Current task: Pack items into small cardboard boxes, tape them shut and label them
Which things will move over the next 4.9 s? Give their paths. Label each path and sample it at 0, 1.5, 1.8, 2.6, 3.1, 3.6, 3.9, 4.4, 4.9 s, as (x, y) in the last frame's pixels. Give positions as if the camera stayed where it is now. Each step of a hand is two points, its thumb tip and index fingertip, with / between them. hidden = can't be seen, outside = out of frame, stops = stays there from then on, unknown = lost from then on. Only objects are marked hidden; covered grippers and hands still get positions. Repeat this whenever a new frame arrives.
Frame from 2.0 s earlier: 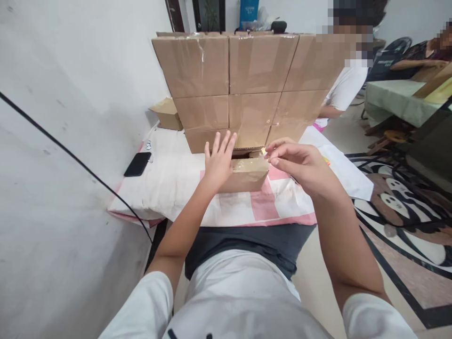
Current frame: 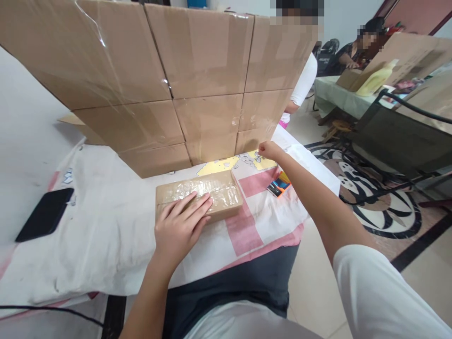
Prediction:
small cardboard box: (199, 200) (201, 201) (204, 202) (206, 202) (209, 202) (194, 209) (192, 210) stops
small white and blue label: hidden (240, 204) (238, 205) (236, 201) (234, 207) (224, 221) (221, 223) stops
left hand: (206, 214)/(214, 201) (198, 220)/(207, 207) (198, 221)/(206, 208) (200, 217)/(207, 204) (227, 229)/(217, 204) (220, 224)/(213, 222) (219, 225)/(212, 222) (216, 226)/(209, 223) (216, 227)/(210, 223)
right hand: (260, 154)/(259, 153) (241, 208)/(242, 204) (237, 207)/(238, 203) (242, 213)/(229, 202) (239, 225)/(225, 206) (230, 223)/(221, 210) (222, 219)/(218, 196) (220, 218)/(218, 200) (222, 215)/(218, 201)

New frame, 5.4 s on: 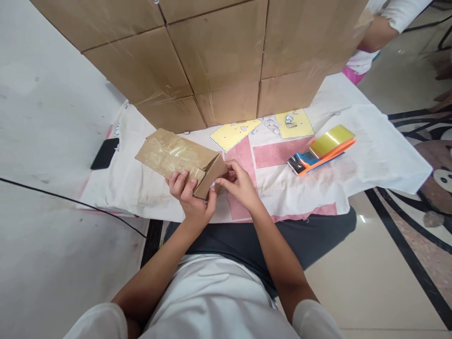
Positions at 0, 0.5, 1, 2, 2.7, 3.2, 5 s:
small cardboard box: (181, 163) (183, 161) (185, 163) outside (401, 81) (356, 71) hidden
left hand: (211, 188)/(196, 180) (211, 189)/(198, 179) (213, 188)/(196, 183) outside unknown
right hand: (215, 179)/(219, 168) (213, 183)/(220, 168) (212, 186)/(224, 175) outside unknown

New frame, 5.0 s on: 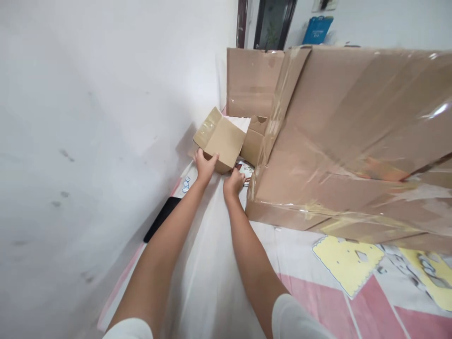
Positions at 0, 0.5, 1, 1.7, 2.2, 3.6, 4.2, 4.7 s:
long cardboard box: hidden (165, 190) outside outside hidden outside outside outside
white printed packet: (244, 170) (188, 259) hidden hidden hidden hidden hidden hidden
right hand: (232, 179)/(229, 173) (212, 262)/(200, 269) unknown

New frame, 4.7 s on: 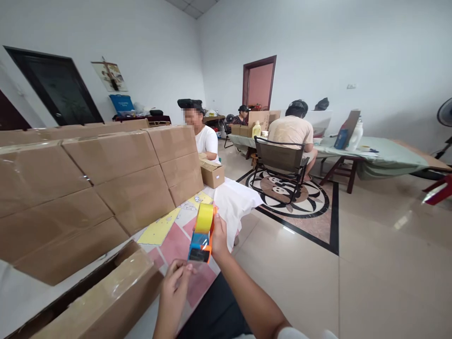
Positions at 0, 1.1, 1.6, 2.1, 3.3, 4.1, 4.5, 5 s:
orange and blue tape dispenser: hidden (195, 246) (201, 248) (203, 247) (201, 256) (209, 248) (199, 260) (190, 269)
left hand: (192, 265)/(195, 274) (183, 278)/(179, 303) (183, 281)/(185, 306) (199, 283)/(186, 301) (190, 293)/(191, 309) (183, 292)/(184, 307) (189, 296)/(188, 307) (185, 296)/(182, 317)

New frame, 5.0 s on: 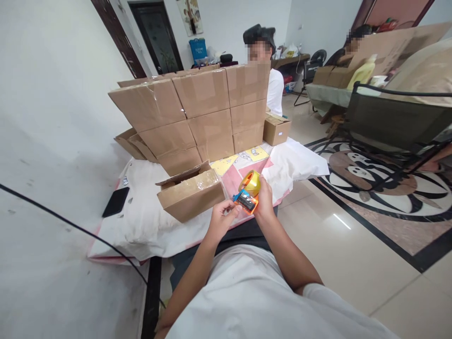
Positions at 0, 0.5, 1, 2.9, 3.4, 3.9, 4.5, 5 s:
orange and blue tape dispenser: (248, 192) (256, 187) (258, 189) (255, 168) stops
strip of clear tape: hidden (239, 204) (234, 207) (212, 204) (210, 205) (204, 177) (197, 177) (196, 178)
left hand: (242, 206)/(237, 217) (237, 204)/(229, 215) (236, 206)/(230, 217) (213, 206)/(212, 198) (214, 212)/(202, 195) (199, 200)/(184, 174) (199, 200)/(190, 179) (200, 201)/(192, 182)
right hand: (260, 174)/(252, 180) (261, 179)/(260, 180) (263, 177)/(259, 180) (254, 154)/(254, 160) (212, 201)/(214, 202) (207, 178)/(212, 185) (194, 177)/(196, 180) (195, 178)/(195, 178)

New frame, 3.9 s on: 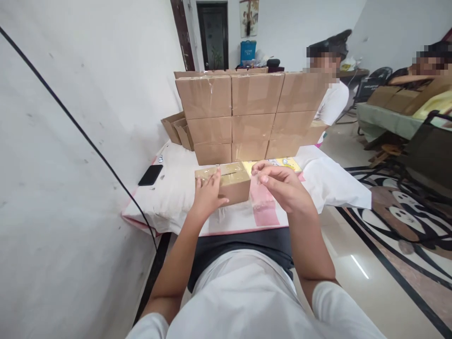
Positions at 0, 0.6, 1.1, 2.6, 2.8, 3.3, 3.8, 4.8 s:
long cardboard box: (223, 184) (221, 182) (219, 181) (219, 181) (220, 181) (219, 177) (218, 176) (211, 182)
small white and blue label: hidden hidden hidden hidden hidden hidden (285, 161) (241, 194)
strip of clear tape: (254, 175) (229, 172) (228, 173) (229, 173) (229, 173) hidden hidden hidden
left hand: (226, 195)/(219, 167) (226, 195)/(223, 173) (227, 196)/(224, 176) (237, 196)/(234, 183) (236, 196)/(235, 184) (232, 185)/(226, 173) (232, 187)/(230, 175) (210, 192)/(210, 190)
right hand: (259, 177)/(259, 185) (226, 172)/(227, 175) (228, 173)/(227, 173) (229, 170)/(229, 171) (228, 167)/(232, 161) (293, 157)/(292, 158) (287, 162)/(287, 161) (237, 195)/(240, 199)

